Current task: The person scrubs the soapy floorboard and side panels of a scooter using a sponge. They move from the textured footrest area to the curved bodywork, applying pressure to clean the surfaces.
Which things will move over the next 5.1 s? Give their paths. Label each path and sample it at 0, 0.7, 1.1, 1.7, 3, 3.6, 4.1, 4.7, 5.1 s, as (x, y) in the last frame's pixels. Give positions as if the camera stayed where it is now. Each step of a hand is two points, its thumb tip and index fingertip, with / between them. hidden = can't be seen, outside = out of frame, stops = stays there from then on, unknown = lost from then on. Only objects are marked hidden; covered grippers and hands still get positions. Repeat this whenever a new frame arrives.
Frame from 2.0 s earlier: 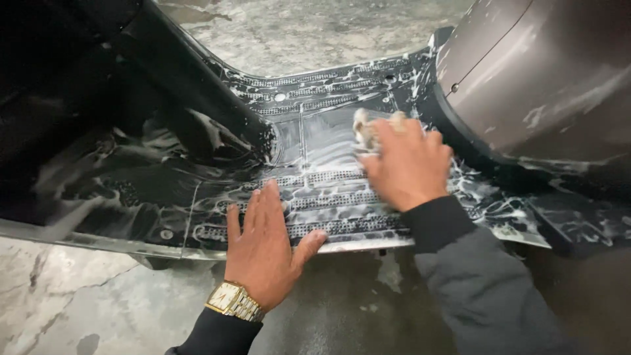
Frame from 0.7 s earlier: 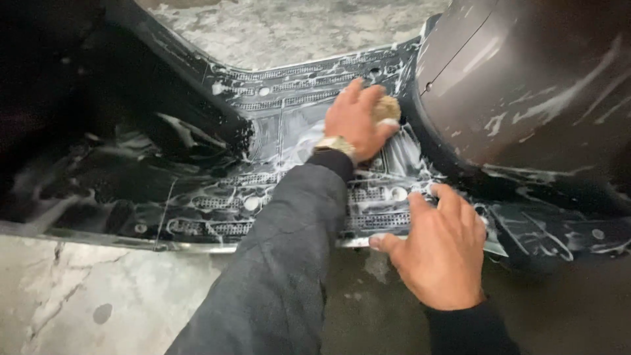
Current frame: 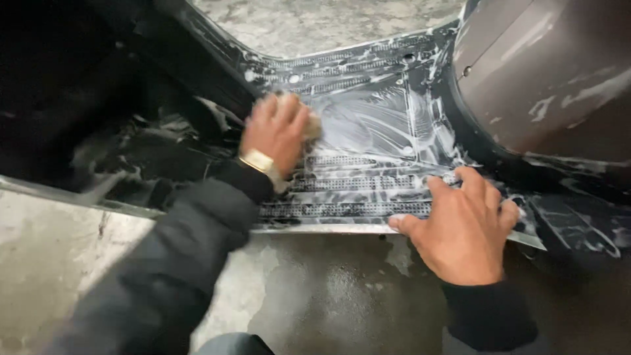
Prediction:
tan soapy sponge: (294, 118) (165, 71) (168, 152) (133, 171) (332, 103) (351, 121) (326, 163) (334, 178) (272, 157)
left hand: (300, 128)/(305, 112) (174, 91)/(194, 76) (188, 176)/(198, 148) (126, 202)/(169, 172) (346, 104)/(343, 105) (375, 123)/(359, 115) (348, 171)/(335, 163) (356, 182)/(352, 173) (289, 165)/(272, 152)
right hand: (393, 222)/(431, 190) (394, 221)/(430, 186) (394, 224)/(429, 185) (386, 222)/(421, 187) (371, 235)/(412, 185) (371, 236)/(416, 193) (371, 237)/(415, 194) (368, 235)/(415, 202) (367, 234)/(415, 202)

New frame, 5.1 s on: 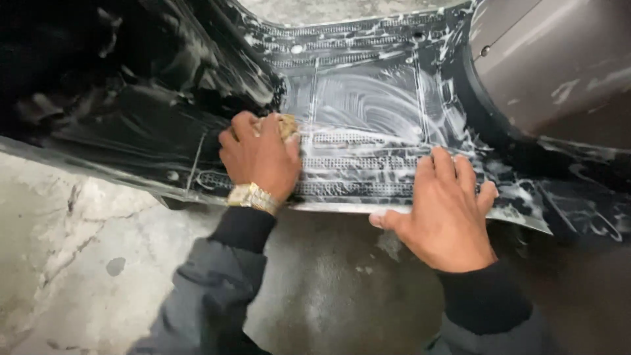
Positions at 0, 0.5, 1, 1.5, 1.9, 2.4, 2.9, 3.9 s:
tan soapy sponge: (273, 133) (312, 171) (297, 160) (394, 146) (402, 166) (473, 187) (387, 156) (354, 122)
left hand: (291, 142)/(273, 127) (330, 185)/(324, 165) (330, 166)/(318, 157) (294, 164)/(274, 132) (303, 180)/(283, 149) (308, 182)/(289, 151) (313, 185)/(293, 153) (280, 182)/(262, 151)
right hand: (372, 218)/(422, 186) (367, 221)/(412, 182) (353, 219)/(396, 139) (356, 150)/(377, 140) (364, 174)/(384, 161) (445, 186)/(464, 169) (358, 162)/(367, 144) (336, 144)/(340, 117)

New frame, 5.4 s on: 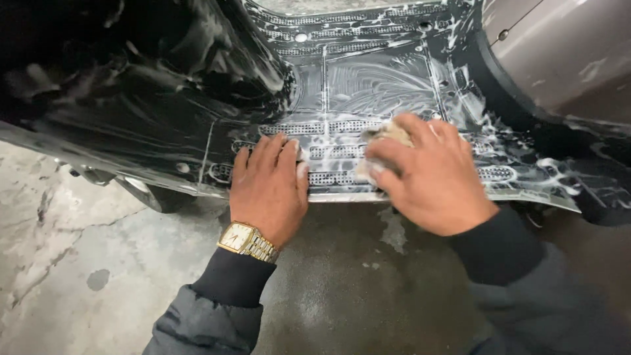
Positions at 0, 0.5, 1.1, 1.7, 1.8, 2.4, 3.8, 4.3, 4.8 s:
tan soapy sponge: (394, 150) (411, 171) (419, 156) (447, 105) (434, 78) (403, 84) (125, 119) (279, 149) (366, 94)
left hand: (304, 167)/(294, 143) (305, 164)/(296, 142) (398, 199)/(374, 128) (467, 125)/(452, 92) (450, 96)/(448, 74) (420, 122)/(429, 104) (156, 178)/(185, 133) (292, 172)/(304, 149) (364, 115)/(383, 100)
right hand: (371, 172)/(368, 158) (394, 201)/(386, 190) (408, 180)/(433, 97) (468, 211)/(494, 180) (476, 204)/(498, 180) (470, 209)/(497, 181) unknown

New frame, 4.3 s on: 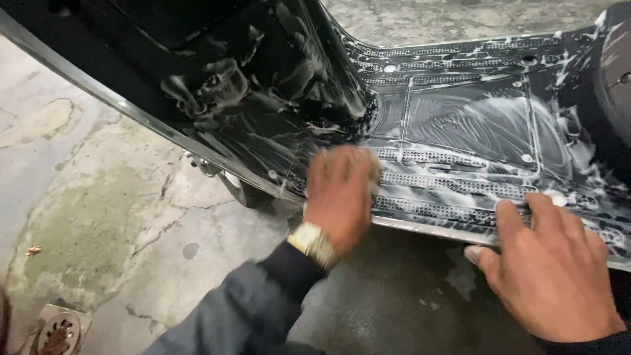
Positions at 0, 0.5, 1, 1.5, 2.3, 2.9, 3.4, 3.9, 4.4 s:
tan soapy sponge: (353, 170) (448, 127) (476, 127) (490, 142) (379, 156) (480, 165) (445, 177) (499, 204) (540, 206)
left hand: (362, 191)/(376, 173) (442, 147)/(466, 134) (484, 138)/(495, 113) (488, 142)/(502, 131) (387, 173)/(400, 148) (363, 205)/(367, 156) (367, 211)/(367, 167) (371, 200)/(368, 173) (377, 197)/(370, 172)
right hand: (472, 259)/(507, 214) (472, 256)/(500, 215) (470, 261)/(498, 213) (470, 259)/(498, 215) (475, 259)/(506, 214) (444, 187)/(452, 165) (423, 186)/(447, 152) (468, 209)/(505, 182) (499, 222)/(524, 193)

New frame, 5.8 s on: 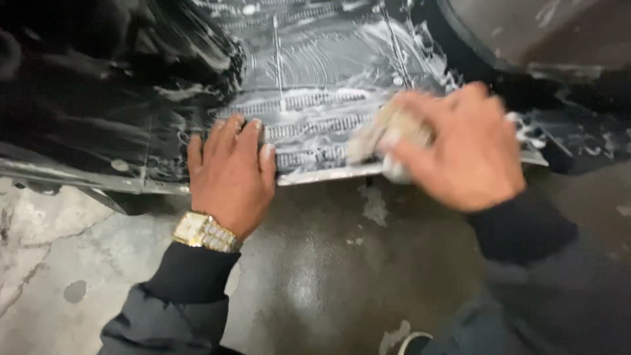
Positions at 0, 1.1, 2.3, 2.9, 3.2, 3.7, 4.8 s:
tan soapy sponge: (399, 133) (388, 125) (274, 133) (205, 150) (322, 96) (295, 46) (343, 55)
left hand: (269, 150)/(258, 124) (357, 165)/(328, 92) (278, 154)/(262, 128) (222, 168)/(213, 143) (339, 101)/(325, 93) (323, 58)/(317, 47) (364, 63)/(351, 49)
right hand: (381, 147)/(395, 109) (383, 142)/(392, 87) (390, 149)/(409, 122) (366, 163)/(391, 114) (370, 164)/(389, 121) (368, 160)/(391, 117) (373, 162)/(398, 112)

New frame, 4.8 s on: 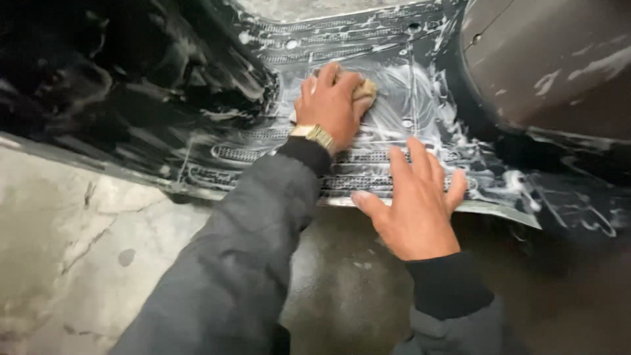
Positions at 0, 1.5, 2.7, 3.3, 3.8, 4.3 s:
tan soapy sponge: (349, 92) (305, 124) (258, 111) (351, 145) (333, 117) (339, 152)
left hand: (367, 101)/(358, 87) (316, 144)/(322, 128) (275, 131)/(284, 112) (335, 113)/(326, 71) (285, 177)/(261, 141) (289, 181)/(266, 143)
right hand: (355, 193)/(388, 150) (348, 210)/(399, 138) (346, 210)/(388, 151) (315, 198)/(360, 118) (331, 128)/(333, 100) (339, 163)/(335, 138)

